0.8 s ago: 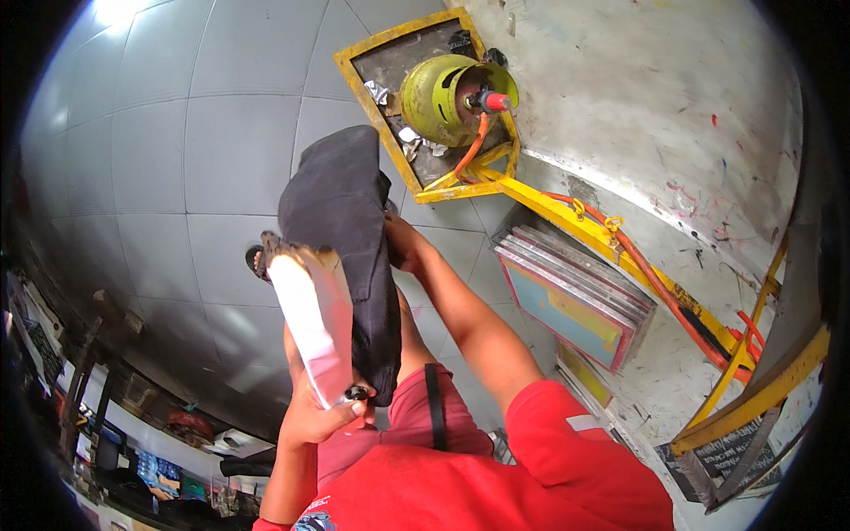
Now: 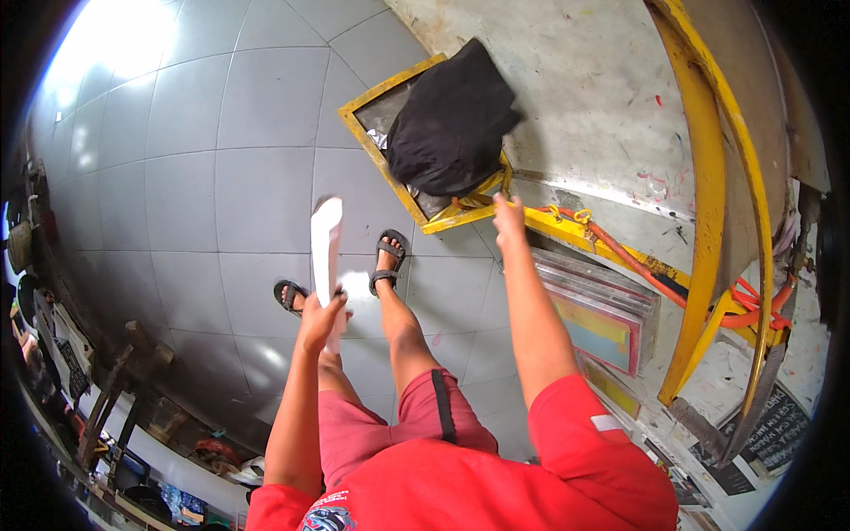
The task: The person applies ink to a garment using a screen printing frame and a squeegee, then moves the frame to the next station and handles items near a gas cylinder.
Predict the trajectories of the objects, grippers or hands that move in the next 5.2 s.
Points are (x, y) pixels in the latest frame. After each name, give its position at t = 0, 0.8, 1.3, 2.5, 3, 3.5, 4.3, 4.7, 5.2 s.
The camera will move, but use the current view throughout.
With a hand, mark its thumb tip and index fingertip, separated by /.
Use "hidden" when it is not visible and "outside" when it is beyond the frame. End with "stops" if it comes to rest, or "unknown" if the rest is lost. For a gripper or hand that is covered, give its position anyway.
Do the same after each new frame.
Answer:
black cloth: (449, 122) (449, 122) (449, 122) (449, 122) (449, 122) (449, 122) (437, 136) (445, 142) (312, 284)
rolled white paper with burnt tip: (325, 265) (222, 358) (250, 424) (332, 390) (357, 365) (351, 368) (317, 336) (316, 335) (266, 309)
left hand: (344, 298)/(342, 292) (261, 401)/(261, 396) (309, 446)/(304, 433) (367, 415)/(367, 414) (376, 390)/(377, 392) (372, 391)/(372, 394) (338, 362)/(336, 355) (339, 353)/(337, 348) (298, 332)/(312, 318)

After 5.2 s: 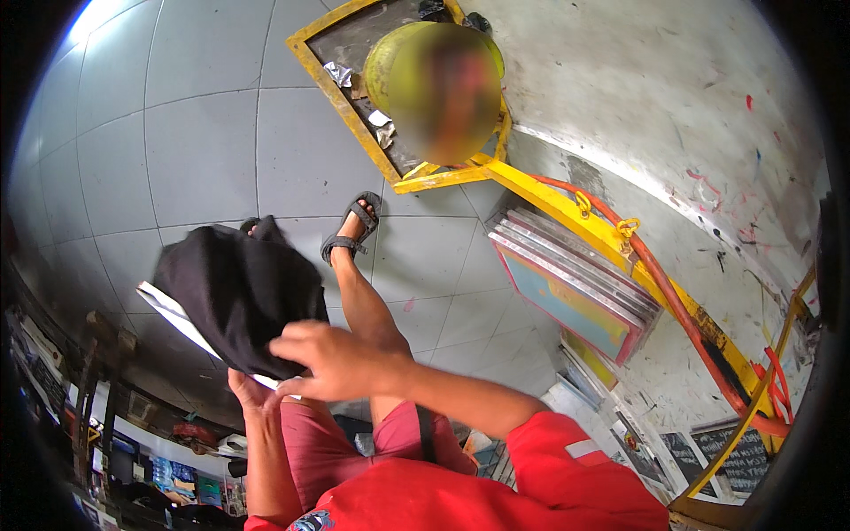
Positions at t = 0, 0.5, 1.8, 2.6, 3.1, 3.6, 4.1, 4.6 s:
black cloth: (242, 295) (275, 294) (262, 301) (277, 299) (401, 183) (495, 65) (447, 71) (447, 71)
rolled white paper with burnt tip: (193, 329) (234, 353) (220, 360) (229, 353) (305, 192) (328, 52) (208, 267) (146, 384)
left hand: (233, 356)/(250, 330) (264, 371)/(266, 360) (254, 380)/(256, 370) (270, 378)/(270, 367) (361, 306)/(364, 287) (401, 171)/(387, 158) (246, 309)/(246, 304) (195, 417)/(195, 406)
right hand: (290, 390)/(279, 353) (473, 74)/(491, 71) (475, 80)/(493, 55) (475, 77)/(504, 58) (461, 129)/(483, 114) (652, 96)/(654, 89) (475, 201)/(500, 159) unknown

